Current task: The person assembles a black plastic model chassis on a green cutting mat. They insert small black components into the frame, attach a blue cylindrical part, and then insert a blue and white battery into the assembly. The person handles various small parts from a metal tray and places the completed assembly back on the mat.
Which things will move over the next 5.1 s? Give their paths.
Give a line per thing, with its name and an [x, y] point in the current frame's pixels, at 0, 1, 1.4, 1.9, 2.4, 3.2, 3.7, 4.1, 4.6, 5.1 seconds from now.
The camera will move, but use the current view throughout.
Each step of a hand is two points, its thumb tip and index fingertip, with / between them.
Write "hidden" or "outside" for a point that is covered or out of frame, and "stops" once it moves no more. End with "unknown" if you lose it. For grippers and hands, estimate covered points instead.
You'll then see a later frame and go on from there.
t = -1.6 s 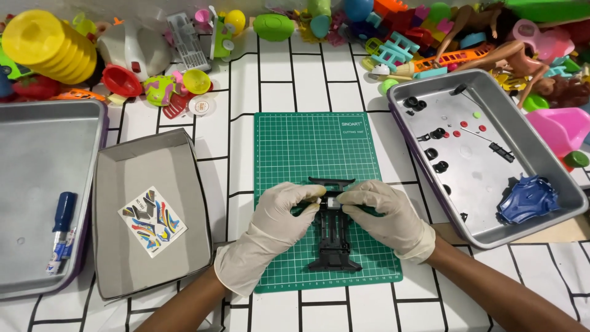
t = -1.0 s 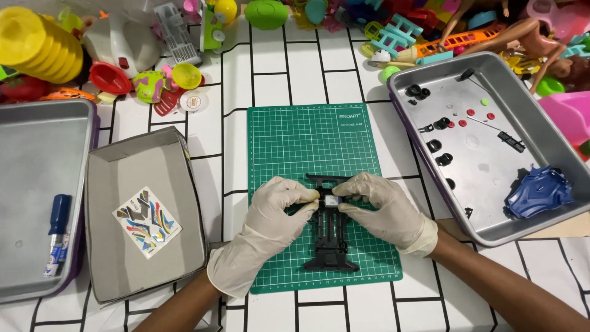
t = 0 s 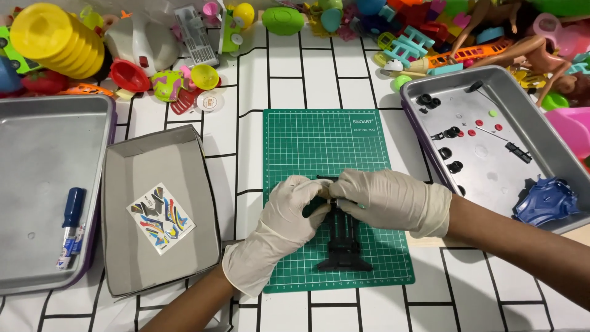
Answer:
black plastic model chassis: [343, 231] [345, 232] [345, 232] [347, 231] [350, 231] [355, 232] [367, 236] [369, 237] [368, 236] [364, 237]
small silver and blue motor: hidden hidden hidden [348, 200] [344, 201] [348, 201] [350, 210] [349, 213] [347, 213] [342, 211]
left hand: [327, 206]/[327, 200] [323, 211]/[323, 204] [327, 212]/[324, 205] [330, 209]/[328, 200] [335, 207]/[332, 199] [339, 204]/[335, 201] [348, 219]/[343, 200] [345, 227]/[348, 197] [342, 230]/[341, 203] [338, 222]/[335, 216]

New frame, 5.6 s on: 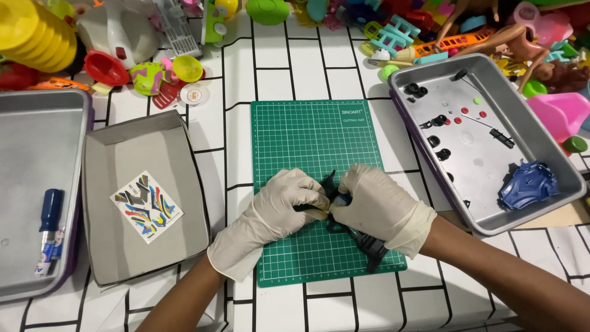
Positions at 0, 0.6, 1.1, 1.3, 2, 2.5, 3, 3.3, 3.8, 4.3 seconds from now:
left hand: [328, 212]/[326, 208] [328, 215]/[326, 209] [330, 212]/[331, 206] [330, 211]/[332, 204] [332, 215]/[333, 208] [334, 216]/[330, 205] [326, 213]/[337, 199] [325, 217]/[340, 197] [326, 216]/[331, 208] [327, 218]/[339, 199]

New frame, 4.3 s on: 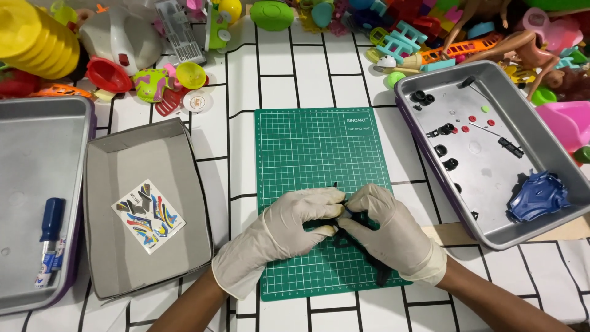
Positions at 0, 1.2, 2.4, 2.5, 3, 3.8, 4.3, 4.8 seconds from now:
left hand: [334, 230]/[346, 212] [336, 231]/[347, 215] [337, 232]/[348, 213] [337, 232]/[348, 214] [337, 230]/[350, 209] [336, 230]/[338, 221] stops

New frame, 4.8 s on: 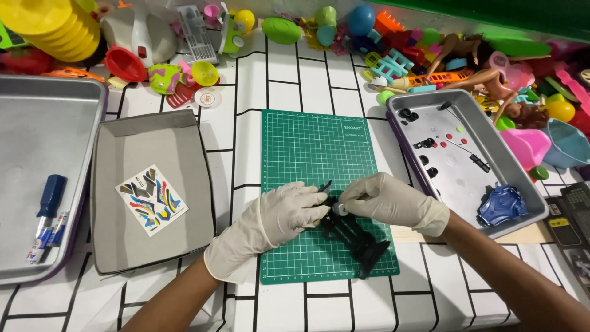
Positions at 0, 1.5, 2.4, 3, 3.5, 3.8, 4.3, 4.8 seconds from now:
black plastic model chassis: [351, 234] [364, 230] stops
small silver and blue motor: [341, 208] [367, 209] [360, 212] [356, 207] [362, 208] [362, 212] [364, 213] [361, 218]
left hand: [324, 223]/[328, 212] [354, 221]/[357, 212] [361, 228]/[355, 219] [355, 218]/[357, 214] [362, 226]/[357, 216] [358, 227]/[357, 199] [357, 231]/[356, 206] [351, 235]/[354, 215]
right hand: [341, 206]/[339, 207] [370, 215]/[374, 198] [362, 216]/[361, 201] [356, 212]/[351, 196] [364, 213]/[362, 194] [365, 215]/[364, 198] [365, 220]/[367, 200] [363, 223]/[365, 202]

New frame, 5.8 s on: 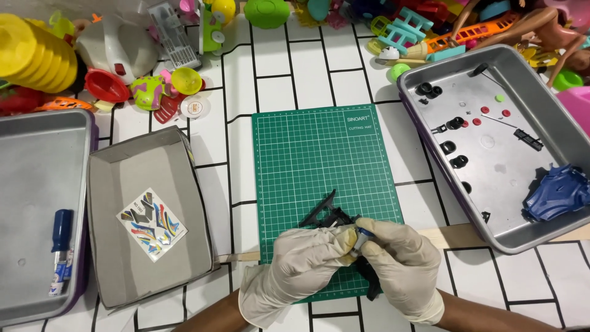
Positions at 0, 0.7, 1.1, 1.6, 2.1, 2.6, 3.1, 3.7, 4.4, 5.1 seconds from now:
black plastic model chassis: [360, 262] [351, 255] [353, 253] [350, 256] [355, 251] [352, 254] [353, 257] [353, 256] [346, 252] [345, 254]
small silver and blue motor: [361, 238] [324, 196] [327, 201] [336, 214] [354, 200] [354, 206] [338, 230] [337, 230] [343, 224] [343, 224]
left hand: [358, 258]/[351, 239] [326, 204]/[321, 181] [333, 209]/[330, 196] [344, 223]/[331, 190] [357, 264]/[326, 183] [352, 272]/[332, 192] [347, 273]/[336, 196] [347, 266]/[339, 192] [338, 259]/[339, 180] [319, 226]/[331, 195]
right hand: [365, 246]/[368, 222] [355, 233]/[346, 224] [346, 233]/[346, 226] [348, 220]/[342, 201] [357, 214]/[358, 191] [358, 218]/[361, 205] [346, 233]/[334, 227] [370, 230]/[335, 229] [425, 203]/[391, 196] [534, 134]/[514, 113]

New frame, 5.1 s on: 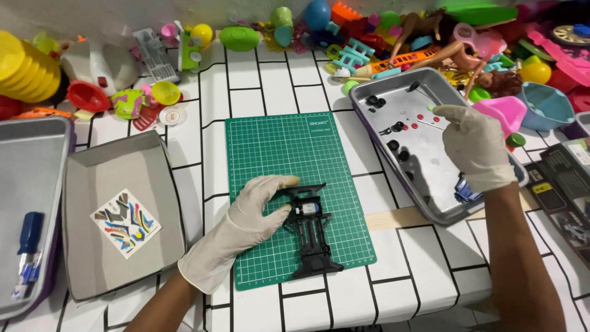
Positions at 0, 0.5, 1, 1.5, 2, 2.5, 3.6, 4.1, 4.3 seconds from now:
right hand: [452, 128]/[435, 112] [456, 130]/[453, 128] [446, 144]/[445, 137] [442, 124]/[437, 128] [440, 124]/[434, 133] [469, 106]/[459, 93] [471, 157]/[469, 134] [494, 147]/[488, 137] [493, 153]/[487, 141]

